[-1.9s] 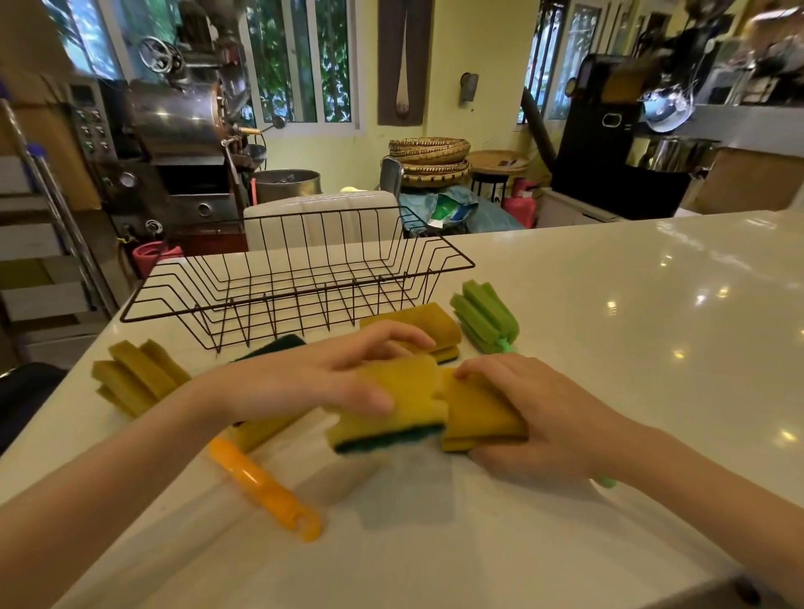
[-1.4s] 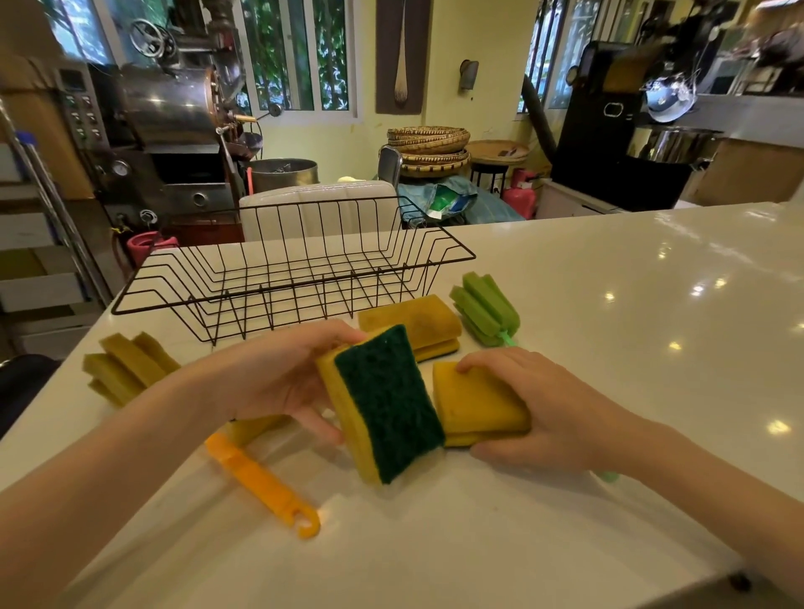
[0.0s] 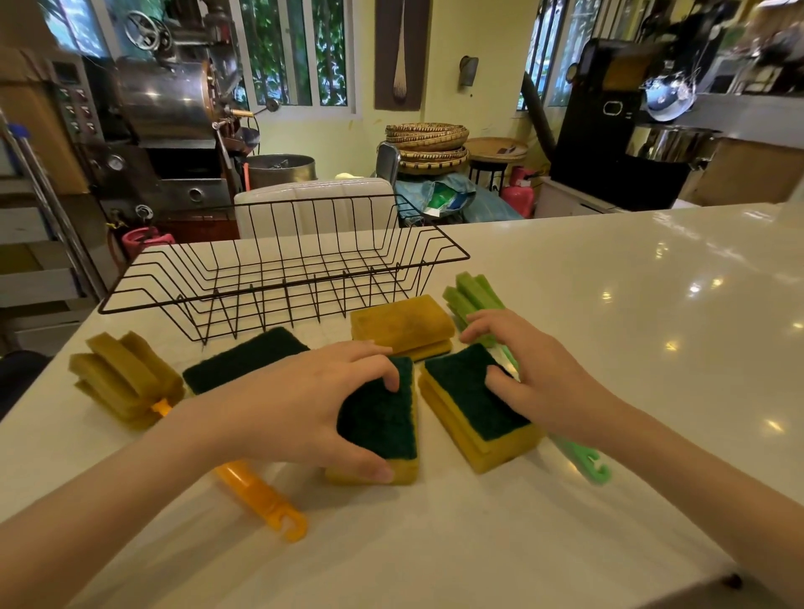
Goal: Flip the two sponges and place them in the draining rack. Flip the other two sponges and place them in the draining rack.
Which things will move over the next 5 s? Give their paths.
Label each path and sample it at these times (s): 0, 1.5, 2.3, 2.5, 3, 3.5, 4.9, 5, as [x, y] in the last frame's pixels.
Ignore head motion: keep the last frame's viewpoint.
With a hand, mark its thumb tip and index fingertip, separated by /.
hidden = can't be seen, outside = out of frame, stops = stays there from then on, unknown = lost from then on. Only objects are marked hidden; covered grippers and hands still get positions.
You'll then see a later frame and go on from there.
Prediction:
yellow sponge with green scouring pad: [374, 421] [333, 238] [329, 251] stops
yellow sponge with green scouring pad: [479, 406] [387, 208] [373, 250] stops
yellow sponge with dark green scouring pad: [247, 365] [247, 365] [247, 365] [247, 365] [247, 365] [247, 365] [308, 375] [309, 376]
yellow sponge with green scouring pad: [401, 328] [401, 328] [401, 328] [401, 328] [401, 328] [401, 328] [420, 313] [425, 320]
left hand: [400, 473]/[423, 389] [340, 248]/[345, 216] [340, 260]/[339, 235] [340, 261]/[341, 237] [343, 262]/[343, 235] [374, 272]/[378, 197] [346, 372]/[321, 340] [346, 373]/[322, 341]
right hand: [476, 363]/[450, 338] [392, 220]/[365, 185] [377, 258]/[354, 233] [379, 262]/[356, 236] [381, 263]/[359, 235] [355, 272]/[341, 211] [432, 289]/[422, 297] [438, 289]/[424, 303]

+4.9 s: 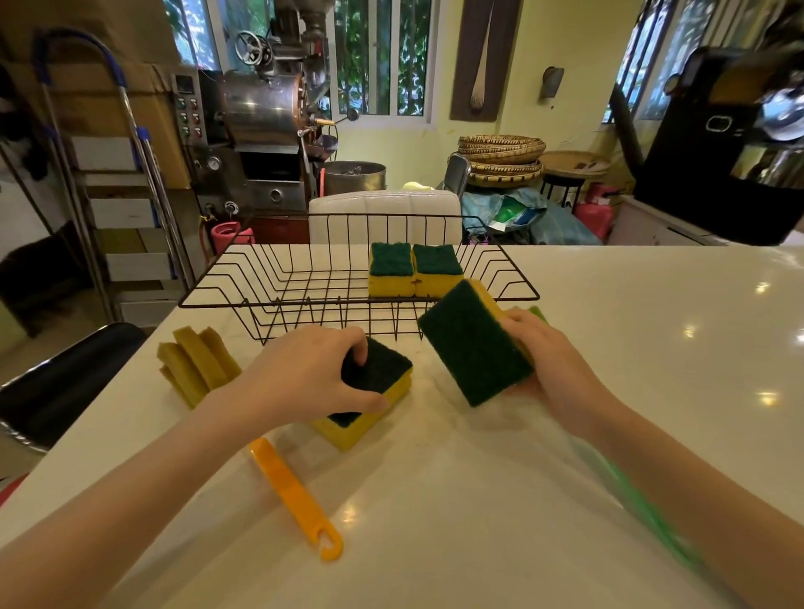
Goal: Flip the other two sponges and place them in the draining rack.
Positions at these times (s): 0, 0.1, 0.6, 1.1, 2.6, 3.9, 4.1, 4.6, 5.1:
yellow sponge with dark green scouring pad: [358, 390] [359, 391] [364, 394] [357, 399] [304, 246] [295, 276] stops
yellow sponge with green scouring pad: [476, 342] [480, 349] [467, 396] [456, 398] [399, 233] [349, 266] [353, 275] [352, 277] [346, 275]
left hand: [395, 394]/[374, 357] [395, 395]/[375, 358] [408, 392]/[378, 356] [379, 421]/[394, 371] [302, 260]/[328, 217] [293, 284]/[315, 250] [293, 283]/[315, 249] [299, 285]/[320, 253] [310, 268]/[322, 240]
right hand: [492, 320]/[480, 326] [498, 320]/[482, 333] [470, 359]/[496, 406] [444, 384]/[452, 361] [388, 245]/[374, 205] [338, 273]/[327, 240] [338, 278]/[330, 249] [335, 282]/[332, 251] [320, 274]/[315, 241]

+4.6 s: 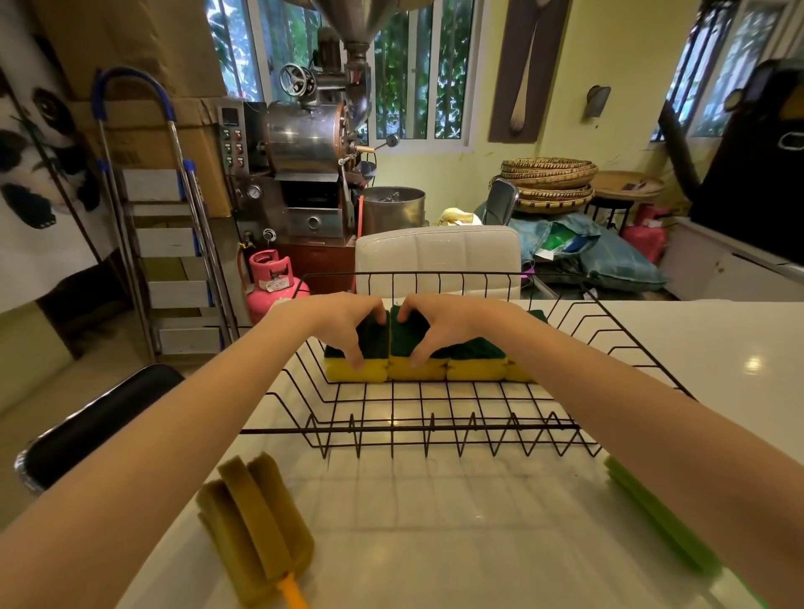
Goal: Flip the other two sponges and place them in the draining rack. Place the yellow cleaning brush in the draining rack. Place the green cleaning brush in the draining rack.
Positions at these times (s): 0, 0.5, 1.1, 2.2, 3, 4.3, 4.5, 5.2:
yellow sponge brush with orange handle: [286, 581] [286, 581] [302, 589] [349, 538] [430, 358] [455, 413] stops
green sponge brush with green handle: [707, 559] [707, 559] [707, 559] [707, 559] [707, 559] [707, 559] [707, 559] [670, 533]
left hand: [362, 366]/[385, 322] [382, 357]/[394, 315] [271, 560]/[318, 488] [271, 582]/[270, 459] [387, 374]/[390, 326] [428, 387]/[433, 344] [562, 432]/[586, 354] [695, 581]/[763, 530]
right hand: [407, 363]/[398, 319] [394, 363]/[383, 314] outside/[288, 502] [411, 586]/[383, 537] [479, 358]/[463, 352] [565, 357]/[503, 337] [645, 417]/[598, 349] outside

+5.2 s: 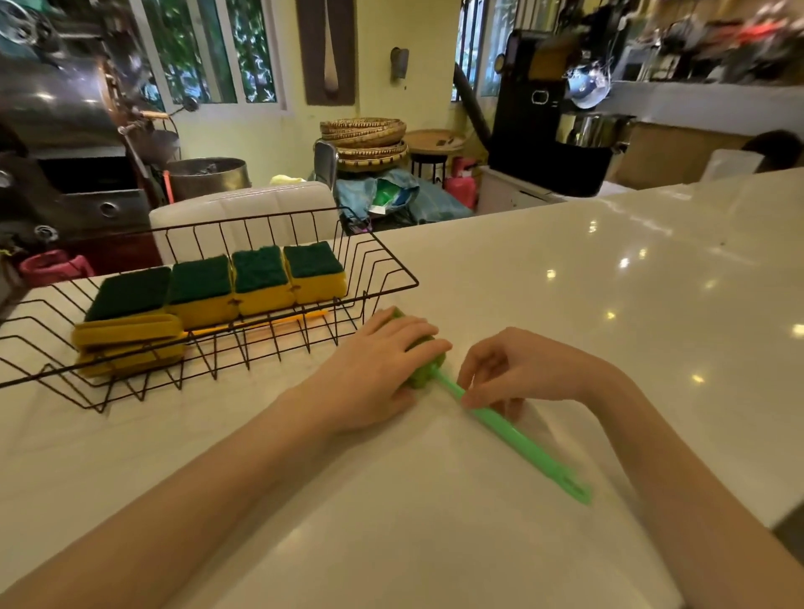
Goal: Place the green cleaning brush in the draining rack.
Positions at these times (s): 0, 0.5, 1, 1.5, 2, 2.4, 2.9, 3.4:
green sponge brush with green handle: [452, 387] [439, 351] [291, 242] [207, 211] [265, 141] [246, 258] [270, 293] [269, 332]
left hand: [417, 390]/[449, 343] [416, 361]/[444, 303] [261, 254]/[279, 196] [171, 200]/[190, 136] [228, 229]/[244, 212] [166, 290]/[187, 283] [184, 317]/[197, 297] [224, 331]/[214, 352]
right hand: [459, 406]/[458, 393] [465, 367]/[455, 366] [313, 257]/[299, 256] [218, 232]/[204, 219] [246, 159]/[244, 144] [258, 195]/[236, 171] [313, 295]/[304, 272] [309, 316]/[308, 309]

